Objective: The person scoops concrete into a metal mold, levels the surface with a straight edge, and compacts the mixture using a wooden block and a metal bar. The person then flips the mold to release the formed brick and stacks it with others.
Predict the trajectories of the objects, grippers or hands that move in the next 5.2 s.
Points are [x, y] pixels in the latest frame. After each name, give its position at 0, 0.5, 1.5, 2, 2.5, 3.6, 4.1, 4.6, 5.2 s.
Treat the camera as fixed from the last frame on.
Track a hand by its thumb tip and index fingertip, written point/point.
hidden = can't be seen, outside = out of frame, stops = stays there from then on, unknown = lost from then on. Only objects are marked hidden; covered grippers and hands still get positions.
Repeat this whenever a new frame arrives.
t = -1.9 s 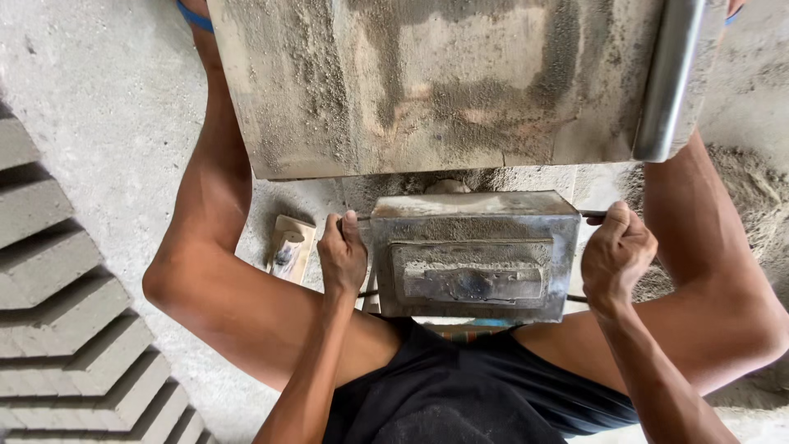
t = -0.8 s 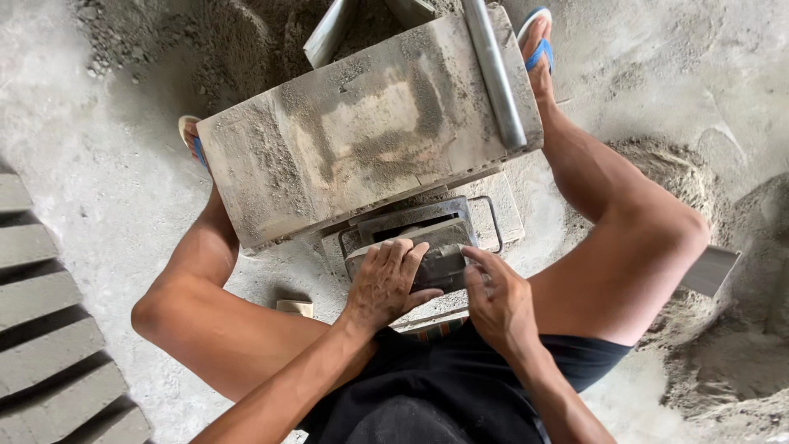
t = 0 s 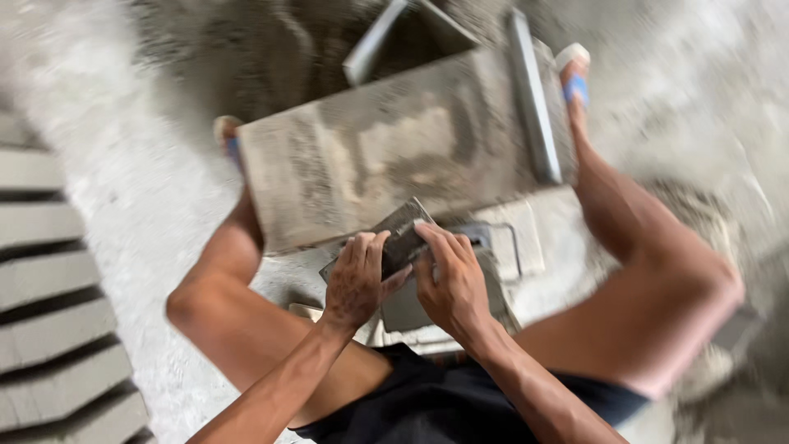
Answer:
gray mold lid with handle: [385, 247] [281, 171] [295, 180] stops
fresh concrete brick: [441, 298] [441, 298] [442, 294] [56, 19] hidden outside outside [8, 95] [15, 96]
left hand: [413, 271]/[388, 236] [298, 178]/[283, 182] [357, 263]/[386, 271] outside/[46, 91] unknown
right hand: [428, 257]/[416, 235] [288, 169]/[277, 160] [507, 248]/[473, 260] outside unknown

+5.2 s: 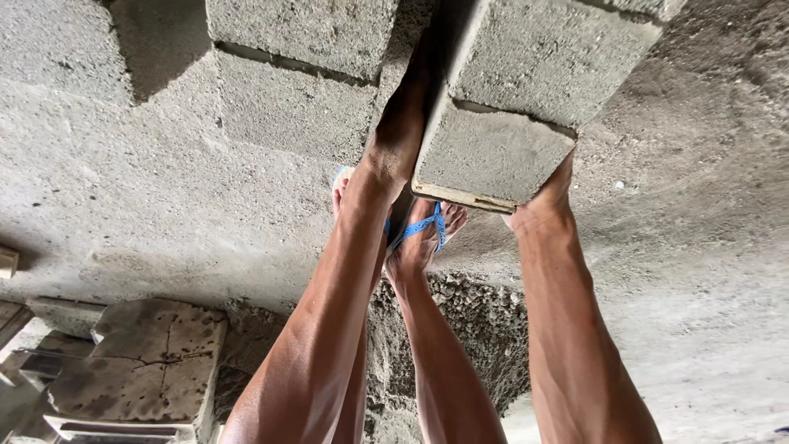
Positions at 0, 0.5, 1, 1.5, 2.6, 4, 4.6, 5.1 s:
fresh concrete brick: [493, 148] [491, 147] [503, 168] [503, 168] hidden hidden hidden hidden
dark rectangular base plate: [464, 197] [467, 193] [456, 409] hidden outside outside outside outside
left hand: [459, 72]/[441, 50] [417, 164]/[406, 134] [352, 432]/[390, 353] unknown
right hand: [561, 133]/[516, 117] [460, 195]/[476, 183] [517, 408]/[498, 367] unknown

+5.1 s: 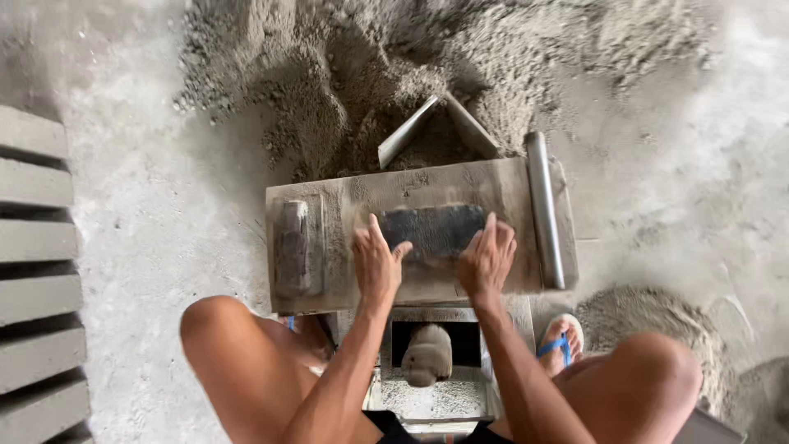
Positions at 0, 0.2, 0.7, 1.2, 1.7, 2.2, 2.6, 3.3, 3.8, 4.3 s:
rectangular metal mold with handles: [434, 339] [434, 339] [434, 339] [436, 351] [450, 373] [436, 229] [439, 236] stops
flat metal scraper: [407, 131] [407, 131] [407, 131] [407, 131] [407, 131] [407, 131] [407, 131] [382, 30] [397, 90] [369, 133]
flat metal scraper: [470, 125] [470, 125] [470, 125] [470, 125] [470, 125] [470, 125] [470, 125] [479, 23] [433, 86] [450, 113]
left hand: [410, 251]/[372, 226] [371, 248]/[367, 255] [376, 348]/[371, 358] [362, 341]/[358, 350] [341, 333]/[337, 364] [324, 211]/[337, 228] [329, 186]/[329, 203] [373, 51]/[371, 55] [382, 108]/[381, 112] [366, 149]/[364, 157]
right hand: [487, 240]/[497, 222] [526, 233]/[521, 224] [487, 350]/[484, 338] [502, 332]/[509, 335] [546, 339]/[547, 358] [536, 195]/[521, 200] [540, 178]/[533, 185] [489, 31]/[492, 42] [448, 93]/[449, 98] [451, 121]/[454, 138]

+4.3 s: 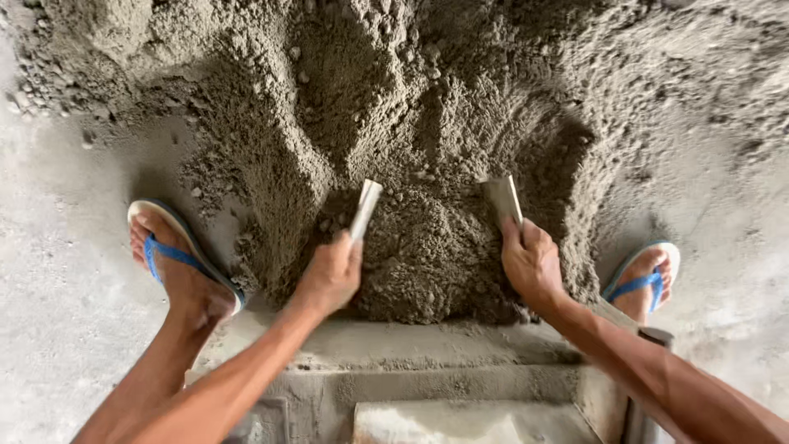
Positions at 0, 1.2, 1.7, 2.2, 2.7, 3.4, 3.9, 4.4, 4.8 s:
flat metal scraper: [364, 216] outside outside outside [414, 235] outside outside outside outside
flat metal scraper: [505, 205] outside outside outside [566, 358] outside outside outside outside
left hand: [361, 256]/[354, 255] outside outside outside [387, 276]/[384, 251] outside outside outside outside
right hand: [508, 230]/[508, 256] outside outside outside [589, 348]/[595, 345] outside/[467, 434] outside outside outside

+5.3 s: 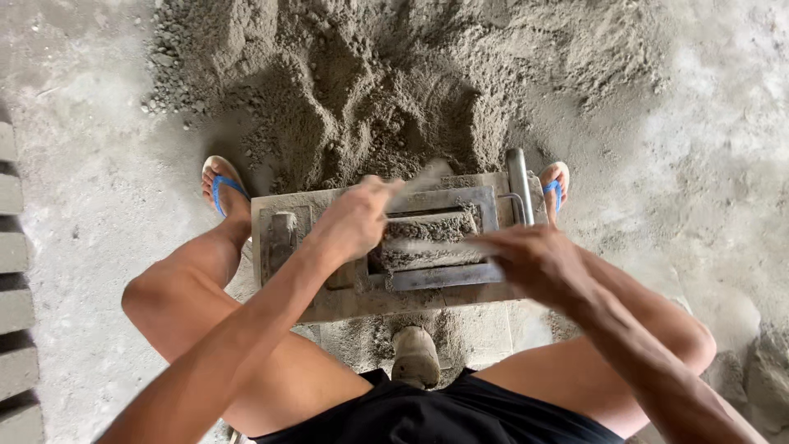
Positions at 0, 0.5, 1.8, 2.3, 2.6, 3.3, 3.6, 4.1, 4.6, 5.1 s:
flat metal scraper: [414, 185] [389, 209] [345, 114] [401, 138] [384, 149] stops
flat metal scraper: [438, 250] [452, 205] [499, 101] [438, 131] [447, 137] stops
wooden tamping block: hidden hidden [270, 401] [270, 401] [270, 401] [270, 401] [272, 398] [237, 388] [357, 235] [421, 234]
round metal bar: [521, 203] [521, 203] [521, 203] [521, 203] [521, 203] [521, 203] [521, 203] [521, 203] [521, 203] [517, 220]
left hand: [385, 223]/[404, 204] [407, 265]/[382, 235] [340, 136]/[335, 122] [383, 155]/[375, 148] [336, 174]/[336, 189] [171, 333]/[156, 321] [269, 392]/[244, 384] [217, 404]/[200, 405] [384, 255]/[355, 218] [482, 255]/[462, 219]
right hand: [492, 250]/[479, 248] [483, 247]/[468, 225] [500, 115]/[508, 120] [463, 142]/[463, 132] [525, 173]/[526, 152] [306, 210]/[290, 199] [195, 396]/[188, 381] [120, 381]/[112, 381] [525, 199]/[528, 191] [506, 210]/[525, 205]

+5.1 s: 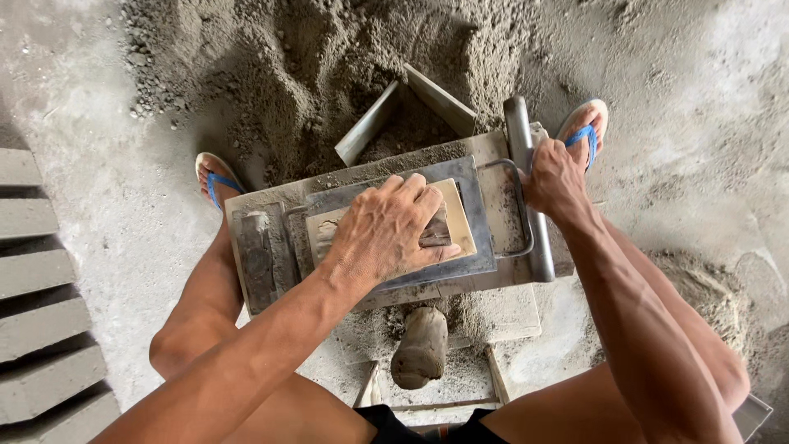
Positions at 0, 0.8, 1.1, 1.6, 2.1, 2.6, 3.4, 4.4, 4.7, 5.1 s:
wooden tamping block: [401, 227] [391, 226] [396, 223] [401, 208] [397, 219] [403, 218] [395, 223] [398, 212] [404, 213] [402, 205]
round metal bar: [529, 189] [446, 283] [417, 296] [414, 266] [431, 250] [419, 304] [414, 307] [398, 278] [419, 293] [423, 282]
left hand: [455, 261]/[427, 217] [380, 294]/[350, 207] [354, 290]/[334, 217] [356, 285]/[336, 214] [358, 288]/[337, 215] [352, 286]/[338, 212] [359, 291]/[337, 214] [364, 279]/[338, 213] stops
right hand: [513, 178]/[539, 168] [413, 281]/[422, 281] [381, 272]/[397, 291] [379, 287]/[399, 292] [392, 283]/[404, 284] [388, 264]/[392, 293] [392, 273]/[394, 305] [373, 264]/[387, 292] [395, 262]/[398, 294] [401, 269]/[405, 299]

